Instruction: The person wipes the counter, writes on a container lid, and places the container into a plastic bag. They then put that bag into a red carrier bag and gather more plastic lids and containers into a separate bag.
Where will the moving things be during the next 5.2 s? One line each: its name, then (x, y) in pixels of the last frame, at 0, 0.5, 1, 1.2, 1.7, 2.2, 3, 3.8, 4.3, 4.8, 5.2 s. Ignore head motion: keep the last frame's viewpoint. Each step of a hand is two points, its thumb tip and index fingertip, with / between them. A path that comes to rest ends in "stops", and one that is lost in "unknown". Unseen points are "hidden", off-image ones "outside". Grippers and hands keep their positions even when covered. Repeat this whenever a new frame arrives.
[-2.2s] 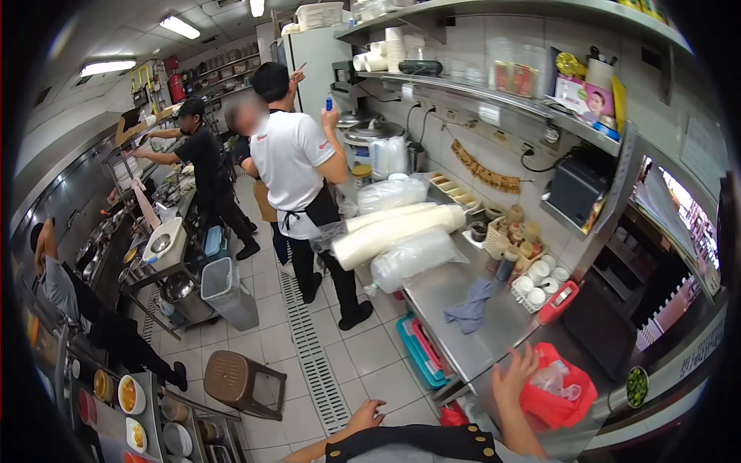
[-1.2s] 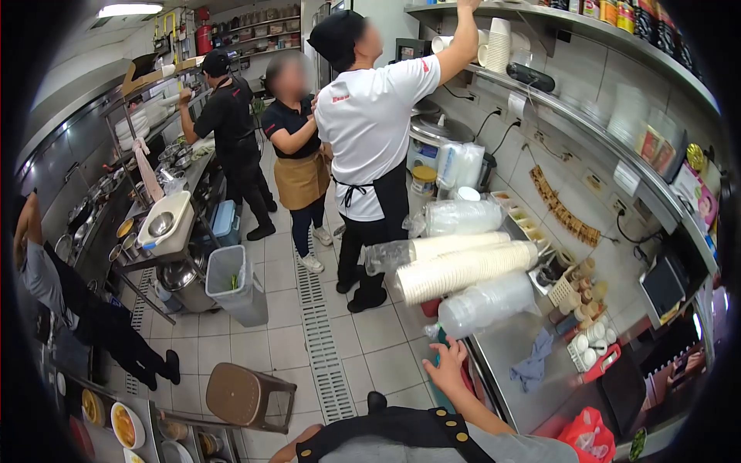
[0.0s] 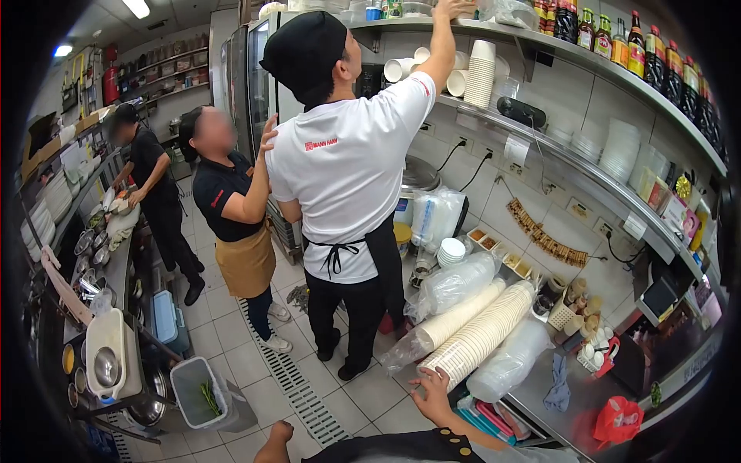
left hand: (295, 427)/(289, 428) (329, 445)/(327, 444) (323, 441)/(318, 442) (333, 443)/(327, 443) (323, 436)/(317, 434) (331, 438)/(327, 436) (327, 445)/(322, 442) (373, 387)/(374, 385) (411, 295)/(415, 290) (465, 251)/(467, 244) (537, 106)/(536, 90)
right hand: (413, 394)/(412, 384) (427, 385)/(428, 376) (442, 383)/(443, 375) (447, 384)/(449, 375) (449, 389)/(451, 380) (454, 388)/(455, 380) (458, 392)/(461, 383) (440, 375)/(441, 362) (404, 360)/(415, 357) (430, 369)/(430, 367) (461, 357)/(464, 353)

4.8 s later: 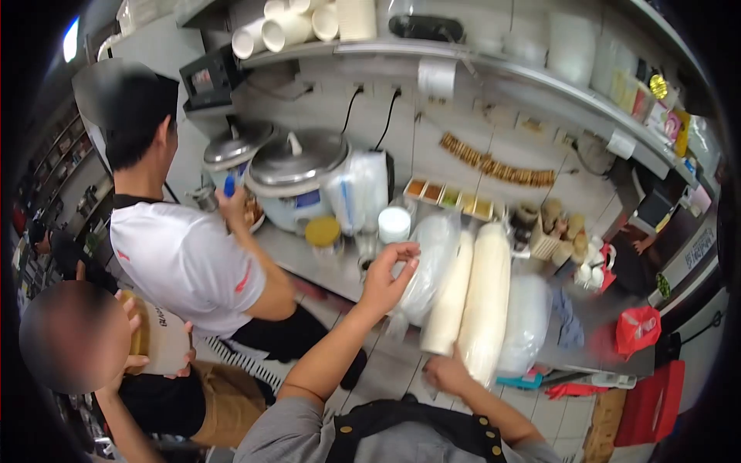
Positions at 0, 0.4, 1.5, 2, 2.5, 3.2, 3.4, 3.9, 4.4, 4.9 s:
clear plastic bag of lids: (523, 324) (523, 324) (523, 324) (523, 324) (523, 324) (527, 319) (522, 323) (585, 307) (565, 339) (557, 307)
left hand: (415, 259)/(414, 247) (464, 7)/outside outside outside (488, 4)/outside (479, 348)/(478, 327) (490, 359)/(499, 332) (545, 339)/(546, 318) (592, 362)/(588, 361) (577, 346)/(572, 343)
right hand: (428, 374)/(427, 371) (459, 368)/(459, 363) (519, 364)/(521, 362) (515, 370)/(517, 368) (514, 363)/(517, 358) (533, 346)/(553, 338) (552, 340)/(554, 340) (594, 325)/(596, 324) (600, 362)/(603, 353) (594, 338)/(590, 342)

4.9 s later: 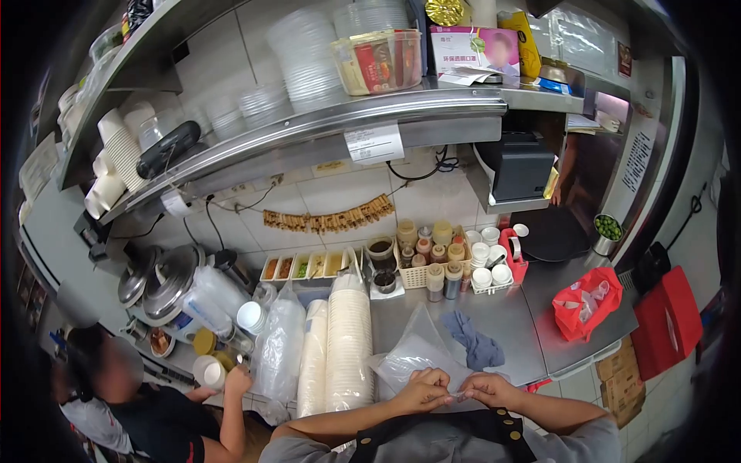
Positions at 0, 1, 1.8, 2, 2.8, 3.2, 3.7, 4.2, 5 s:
clear plastic bag of lids: (419, 359) (467, 346) (466, 340) (465, 340) (477, 341) (456, 320) (461, 328) stops
stack of clear plastic lids: hidden hidden (438, 325) (440, 325) (427, 316) (393, 260) (284, 80) (292, 78) (320, 97)
left hand: (449, 402)/(442, 400) (421, 374)/(415, 368) (449, 333)/(423, 304) (447, 337)/(422, 303) (416, 313)/(411, 296) (369, 283)/(348, 231) (245, 54)/(263, 66) (255, 32)/(241, 45) (294, 77)/(255, 56)
right hand: (467, 392)/(466, 396) (503, 312)/(506, 312) (469, 343)/(471, 327) (466, 347)/(466, 333) (466, 344)/(469, 327) (483, 303)/(473, 267) (477, 316)/(478, 285) (494, 312)/(493, 294) (494, 312)/(494, 301)

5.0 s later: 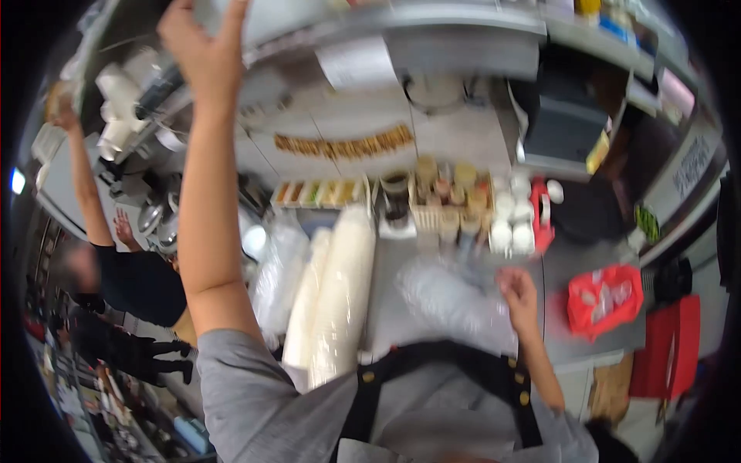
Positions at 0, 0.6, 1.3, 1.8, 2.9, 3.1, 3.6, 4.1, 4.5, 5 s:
clear plastic bag of lids: (457, 301) (456, 304) (460, 305) (464, 302) (474, 314) (469, 318) stops
stack of clear plastic lids: hidden hidden hidden hidden (430, 300) (395, 280) (423, 268) (437, 304) (451, 294) (241, 109)
short stack of clear plastic lids: hidden hidden hidden hidden hidden (459, 295) (458, 280) hidden hidden hidden
left hand: outside (440, 286)/(441, 271) (461, 311)/(447, 269) (459, 320)/(466, 278) (430, 295)/(429, 277) (394, 274)/(388, 262) (419, 262)/(412, 245) (425, 291)/(428, 277) (433, 307)/(434, 259) (133, 189)/(136, 132)
right hand: (500, 285)/(503, 272) (487, 318)/(492, 304) (472, 322)/(477, 301) (474, 322)/(480, 309) (468, 306)/(464, 291) (473, 296)/(475, 284) (468, 261)/(467, 246) (461, 292)/(458, 278) (482, 282)/(469, 271) (502, 266)/(462, 259)

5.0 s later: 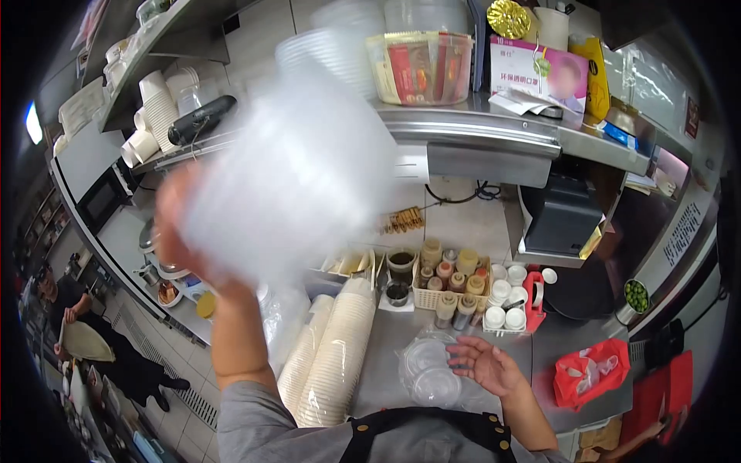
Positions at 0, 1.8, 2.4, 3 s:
clear plastic bag of lids: (438, 370) (438, 370) (457, 384) (451, 383)
stack of clear plastic lids: (289, 179) (301, 49) (328, 60) hidden
left hand: (185, 231)/(195, 176) (271, 13)/outside (443, 359)/(445, 351) (435, 398)/(447, 372)
right hand: (496, 347)/(460, 339) (501, 355)/(485, 348) (480, 379)/(497, 365) (473, 409)/(505, 391)

